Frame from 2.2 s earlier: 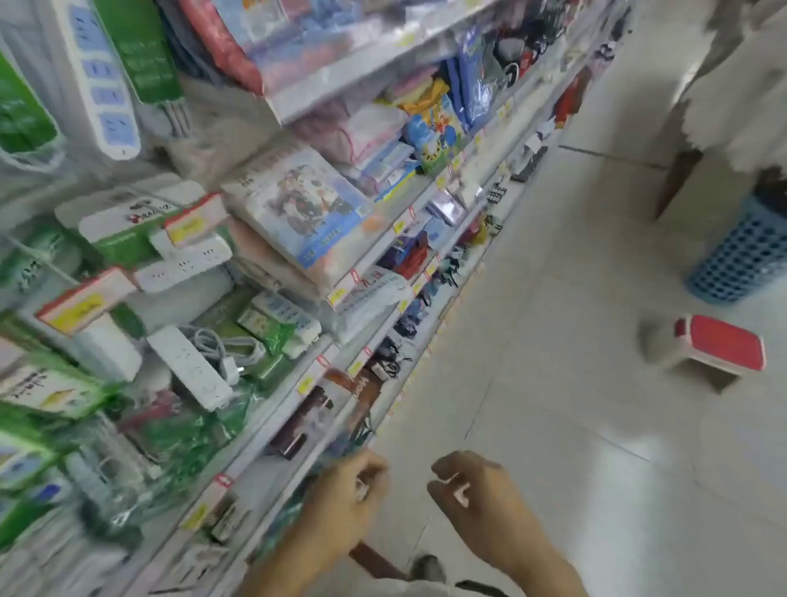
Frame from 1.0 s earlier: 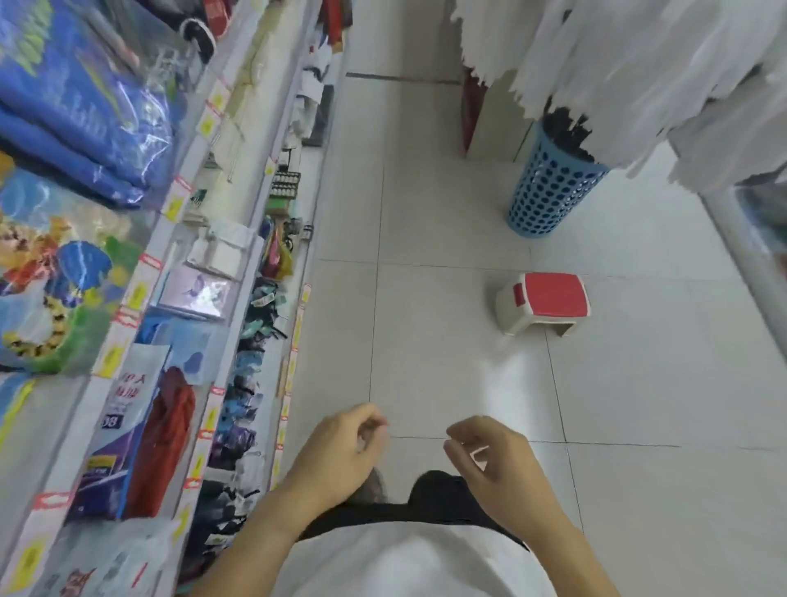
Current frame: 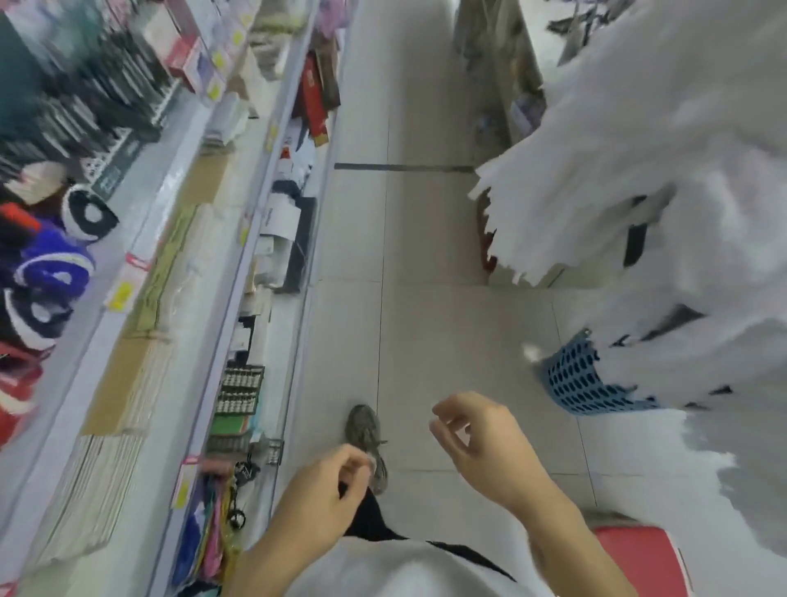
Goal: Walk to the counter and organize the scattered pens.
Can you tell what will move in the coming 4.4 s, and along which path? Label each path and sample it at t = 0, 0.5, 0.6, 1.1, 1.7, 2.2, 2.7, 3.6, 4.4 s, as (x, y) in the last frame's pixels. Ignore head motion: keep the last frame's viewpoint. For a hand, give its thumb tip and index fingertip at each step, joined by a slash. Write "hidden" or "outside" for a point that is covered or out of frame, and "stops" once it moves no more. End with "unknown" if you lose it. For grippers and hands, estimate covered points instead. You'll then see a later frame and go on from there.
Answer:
pile of mixed blue, yellow and white pens: hidden outside outside outside outside outside outside (551, 3) (554, 4)
pile of teal, pink and purple pens: hidden (593, 33) (593, 33) (593, 33) (593, 33) (593, 33) (593, 33) (593, 33) (580, 50)
left hand: (369, 467)/(374, 466) (379, 164)/(382, 168) (388, 133)/(390, 136) (406, 36)/(409, 33) outside outside outside outside outside
right hand: (435, 421)/(434, 417) (427, 163)/(428, 177) (430, 138)/(429, 142) (440, 3)/(439, 7) outside outside outside (601, 12)/(616, 23) (609, 23)/(622, 41)

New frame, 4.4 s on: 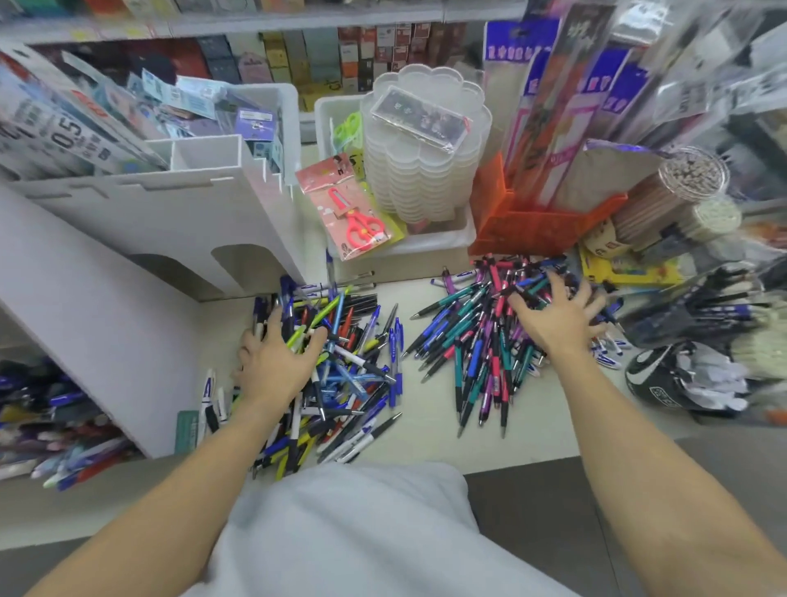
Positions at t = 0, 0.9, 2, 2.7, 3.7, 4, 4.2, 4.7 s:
pile of teal, pink and purple pens: (498, 335) (460, 348) (427, 350) (422, 349) (425, 365) (422, 364) (428, 356) (417, 345)
left hand: (321, 328)/(275, 306) (378, 314)/(358, 287) (335, 317)/(317, 293) (288, 331)/(252, 323) (326, 313)/(314, 288) (299, 323)/(275, 292) (267, 369)/(221, 353) (283, 380)/(235, 370)
right hand: (512, 296)/(548, 278) (458, 303)/(489, 280) (464, 356)/(497, 328) (458, 300)/(479, 275) (393, 290)/(400, 269) (403, 299)/(404, 270) (470, 337)/(501, 316) (423, 376)/(453, 348)

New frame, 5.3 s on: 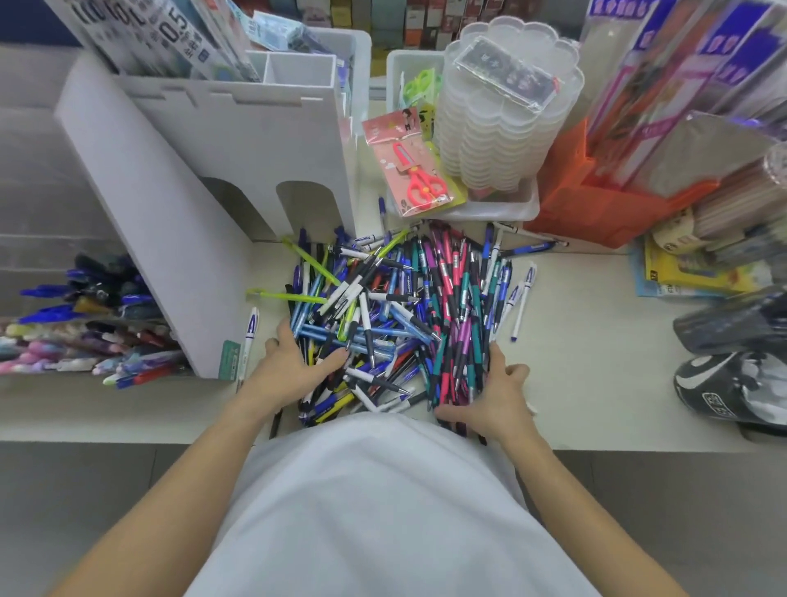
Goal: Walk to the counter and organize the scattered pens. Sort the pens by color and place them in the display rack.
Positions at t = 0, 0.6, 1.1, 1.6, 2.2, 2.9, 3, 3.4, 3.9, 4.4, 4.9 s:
pile of mixed blue, yellow and white pens: (381, 322) (382, 311) (371, 322) (379, 316) (398, 318) (394, 317) (393, 315) (405, 314) (414, 295) (421, 280) (415, 290)
bunch of assorted pens: hidden hidden hidden hidden hidden hidden hidden hidden hidden (417, 340) (387, 326)
left hand: (347, 350)/(287, 315) (346, 323)/(302, 304) (320, 313)/(270, 285) (324, 297)/(303, 280) (313, 318)/(306, 292) (359, 346)/(340, 301) (362, 352)/(339, 297) (401, 365)/(396, 299) (411, 344)/(404, 329) (439, 328)/(409, 314) (430, 273)/(398, 263)
right hand: (438, 416)/(483, 346) (392, 382)/(449, 333) (498, 277)/(531, 255) (466, 288)/(487, 268) (461, 427)/(498, 351) (440, 363)/(470, 331) (443, 372)/(476, 336) (461, 383)/(525, 347) (452, 377)/(486, 349) (415, 350)/(440, 335) (403, 288)/(408, 272)

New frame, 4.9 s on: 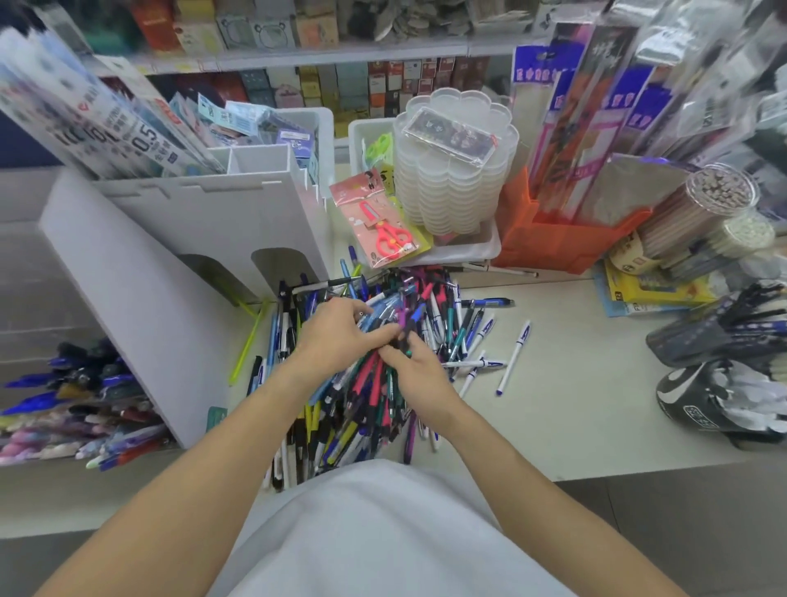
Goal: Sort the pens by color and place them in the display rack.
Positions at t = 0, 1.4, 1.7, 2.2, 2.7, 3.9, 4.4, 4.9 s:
bunch of assorted pens: (366, 375) (363, 422) (362, 419) (359, 415) (357, 413) (307, 431) (294, 432) (310, 443)
left hand: (401, 321)/(372, 313) (389, 383)/(383, 399) (382, 382)/(369, 389) (383, 385)/(378, 389) (390, 397)/(384, 386) (329, 392)/(320, 389) (314, 391)/(312, 392) (325, 402)/(320, 400)
right hand: (377, 337)/(383, 320) (341, 426)/(356, 409) (350, 419)/(366, 389) (409, 335)/(387, 382) (379, 342)/(382, 368) (391, 465)/(385, 456) (376, 373)/(368, 369) (430, 478)/(424, 468)

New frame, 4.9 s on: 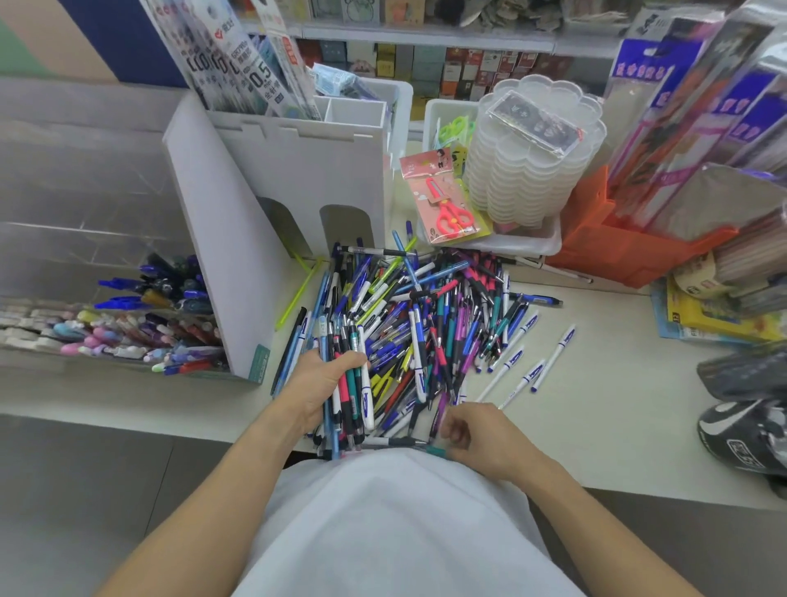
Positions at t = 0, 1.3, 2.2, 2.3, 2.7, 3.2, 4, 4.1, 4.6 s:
bunch of assorted pens: (344, 394) (332, 392) (347, 385) (342, 386) (300, 388) (253, 404) (190, 377) (180, 378) (126, 386)
white pen with blue clip: (366, 388) (354, 385) (366, 339) (389, 332) (345, 328) (306, 348) (257, 330) (256, 326) (190, 331)
teal and black pens: hidden hidden hidden hidden (316, 382) (276, 371) (202, 393) (193, 389) (154, 377)
left hand: (366, 359)/(360, 357) (357, 360)/(349, 361) (369, 337)/(367, 344) (365, 339)/(362, 343) (326, 343)/(342, 350) (266, 359)/(297, 359) (205, 344)/(237, 337) (195, 343)/(226, 335) (133, 349)/(176, 337)
right hand: (451, 452)/(447, 442) (410, 391)/(415, 394) (386, 366)/(375, 373) (392, 358)/(378, 361) (315, 358)/(337, 374) (256, 397)/(282, 371) (261, 337)/(219, 347) (248, 347)/(217, 329) (134, 376)/(158, 346)

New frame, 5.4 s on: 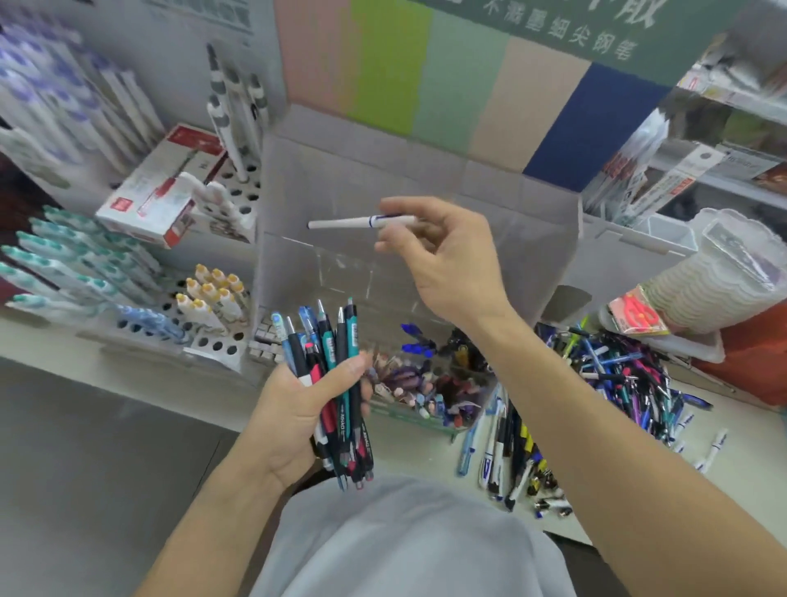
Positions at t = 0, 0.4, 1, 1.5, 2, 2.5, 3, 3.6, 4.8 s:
bunch of assorted pens: (330, 391) (307, 371) (392, 414) (391, 422) (394, 423) (397, 390) (383, 377) (390, 353) (388, 390)
white pen with blue clip: (363, 223) (319, 224) stops
teal and black pens: (347, 369) (327, 354) (426, 405) (433, 420) (452, 399) (479, 399) (457, 339) (439, 326) (325, 137)
left hand: (372, 365)/(369, 359) (336, 346)/(341, 337) (424, 398)/(428, 377) (412, 401)/(436, 383) (418, 383)/(439, 383) (435, 376)/(429, 353) (416, 348)/(408, 346) (433, 313)/(415, 325) (404, 325)/(420, 357)
right hand: (391, 230)/(383, 211) (342, 212)/(354, 197) (418, 366)/(398, 334) (436, 392)/(437, 376) (453, 369)/(460, 375) (477, 373)/(475, 366) (487, 339)/(487, 342) (462, 327)/(463, 332) (396, 397)/(427, 381)

